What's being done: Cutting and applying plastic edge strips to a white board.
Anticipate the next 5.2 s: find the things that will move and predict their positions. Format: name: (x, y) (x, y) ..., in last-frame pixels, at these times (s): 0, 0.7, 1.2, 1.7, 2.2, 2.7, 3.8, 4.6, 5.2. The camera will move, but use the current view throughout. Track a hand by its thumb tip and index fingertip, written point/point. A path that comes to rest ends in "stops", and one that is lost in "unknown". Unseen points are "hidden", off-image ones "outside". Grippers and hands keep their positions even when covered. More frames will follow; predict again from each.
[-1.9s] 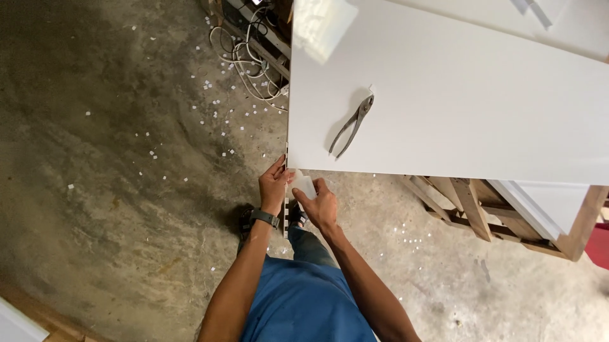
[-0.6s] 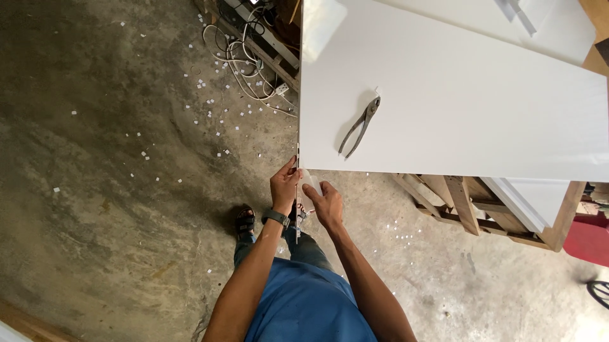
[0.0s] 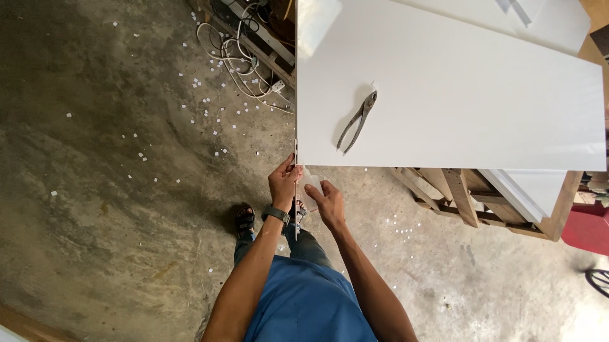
translucent glue bottle: (312, 184) (312, 192) (314, 192) (312, 197) (312, 199) (314, 199) (333, 189) (360, 151) (376, 126)
white notched plastic edge strip: (296, 193) (297, 193) (298, 191) (297, 189) (296, 190) (292, 192) (290, 193) (284, 202) (288, 192)
left hand: (298, 167)/(293, 154) (298, 167)/(292, 156) (299, 169)/(294, 155) (298, 168)/(292, 155) (297, 171)/(294, 157) (294, 173)/(291, 158) (291, 175)/(288, 157) (287, 169)/(280, 152) (291, 167)/(285, 140)
right hand: (309, 186)/(311, 190) (309, 195)/(312, 198) (310, 194)/(312, 198) (312, 195)/(311, 199) (314, 194)/(309, 198) (322, 190)/(308, 197) (335, 193)/(329, 185) (348, 160)/(362, 145) (363, 131)/(385, 121)

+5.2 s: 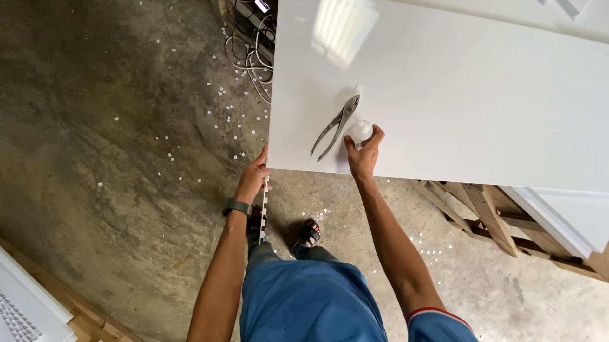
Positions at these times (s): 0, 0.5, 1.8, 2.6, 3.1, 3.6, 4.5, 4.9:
translucent glue bottle: (361, 132) (360, 119) stops
white notched plastic edge strip: (265, 194) (264, 197) (272, 176) (271, 173) (271, 172) (272, 174) (273, 177) (272, 183)
left hand: (269, 169)/(265, 144) (269, 175)/(267, 152) (269, 150)/(272, 130) (271, 125)/(278, 123) (270, 123)/(268, 109) (267, 125)/(265, 110) (277, 168)/(272, 153) (277, 171)/(272, 150)
right hand: (346, 136)/(371, 126) (312, 169)/(309, 170) (317, 144)/(307, 147) (315, 143)/(306, 145) (315, 143)/(307, 146) (316, 145)/(306, 147) (316, 146)/(304, 150) (318, 149)/(304, 157)

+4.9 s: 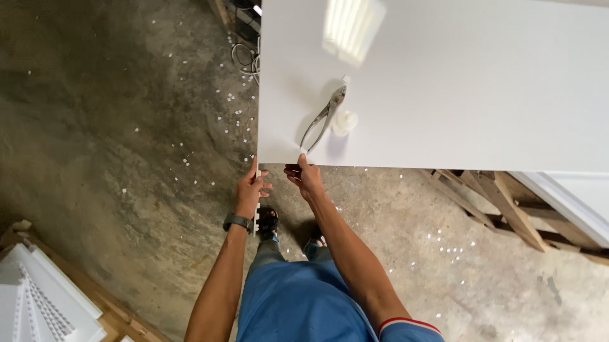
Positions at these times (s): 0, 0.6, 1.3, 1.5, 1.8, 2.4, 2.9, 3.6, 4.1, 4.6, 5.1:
translucent glue bottle: (344, 123) (350, 132) (324, 183) (312, 185) (304, 184) (293, 176) (291, 175) (298, 178) (376, 151) (389, 137) (378, 126)
left hand: (262, 178)/(255, 157) (263, 179)/(261, 161) (262, 179)/(260, 162) (261, 179)/(260, 161) (260, 179)/(258, 162) (260, 178)/(260, 162) (261, 178)/(260, 163) (260, 178)/(260, 162) (259, 177)/(259, 162) (255, 174)/(256, 159) (253, 159)/(255, 147)
right hand: (302, 154)/(290, 162) (334, 147)/(376, 124) (315, 198)/(322, 174) (306, 201)/(312, 181) (301, 201)/(306, 180) (293, 193)/(300, 175) (293, 191)/(302, 175) (296, 192)/(303, 174) (361, 152)/(385, 140) (371, 143)/(409, 134) (331, 176)/(360, 159)

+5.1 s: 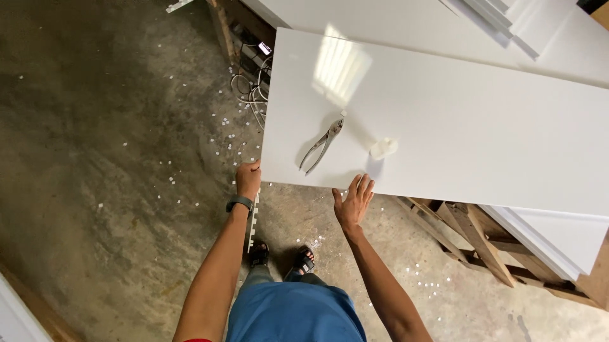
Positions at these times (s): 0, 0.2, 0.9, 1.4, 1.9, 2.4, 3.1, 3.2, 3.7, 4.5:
white notched plastic edge strip: (256, 204) (257, 203) (258, 200) (259, 201) (258, 201) (259, 199) (254, 228) stops
left hand: (258, 169)/(261, 158) (256, 166)/(262, 154) (254, 159)/(263, 154) (252, 157)/(249, 143) (251, 170)/(249, 158) (260, 175)/(254, 164) (278, 169)/(254, 156) stops
right hand: (333, 189)/(360, 174) (334, 187)/(359, 172) (334, 185)/(358, 170) (334, 185)/(359, 170) (333, 185)/(358, 170) (332, 184)/(358, 169) (330, 180)/(355, 164) (330, 179)/(356, 164) (341, 173)/(339, 173) (340, 172)/(333, 175)

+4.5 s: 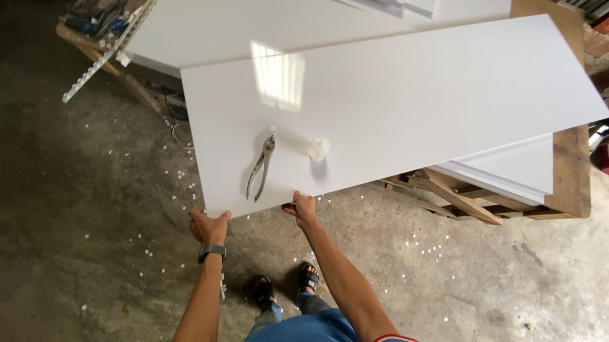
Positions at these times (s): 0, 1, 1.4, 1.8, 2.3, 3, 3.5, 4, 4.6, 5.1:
white notched plastic edge strip: (223, 283) (221, 252) (225, 255) (224, 259) (222, 265) (223, 257) (225, 263) stops
left hand: (228, 214)/(200, 210) (201, 222)/(202, 221) (206, 228)/(210, 222) (210, 222)/(212, 236) (220, 220)/(214, 228) (227, 222)/(213, 227) stops
right hand: (294, 192)/(289, 197) (299, 196)/(292, 203) (303, 198)/(295, 204) (303, 201)/(295, 206) (302, 203)/(295, 207) (274, 209)/(264, 215) stops

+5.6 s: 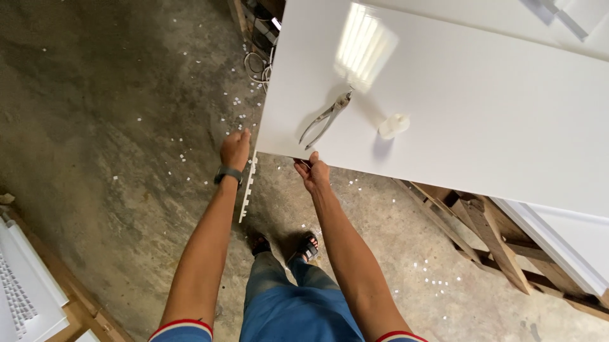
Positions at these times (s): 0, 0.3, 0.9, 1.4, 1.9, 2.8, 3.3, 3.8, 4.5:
white notched plastic edge strip: (250, 178) (250, 178) (250, 178) (250, 178) (250, 178) (250, 178) (250, 178) (254, 158) (235, 184)
blue and black utility knife: hidden hidden hidden outside outside outside (310, 64) (288, 147) (269, 188)
left hand: (248, 130)/(247, 139) (244, 142)/(254, 142) unknown
right hand: (316, 152)/(304, 154) (321, 149)/(309, 151) (346, 143)/(336, 143) (337, 121)/(328, 122) (323, 53)/(350, 43) (325, 41)/(340, 47) (308, 69)/(311, 70) (288, 153)/(295, 147) (268, 194)/(272, 184)

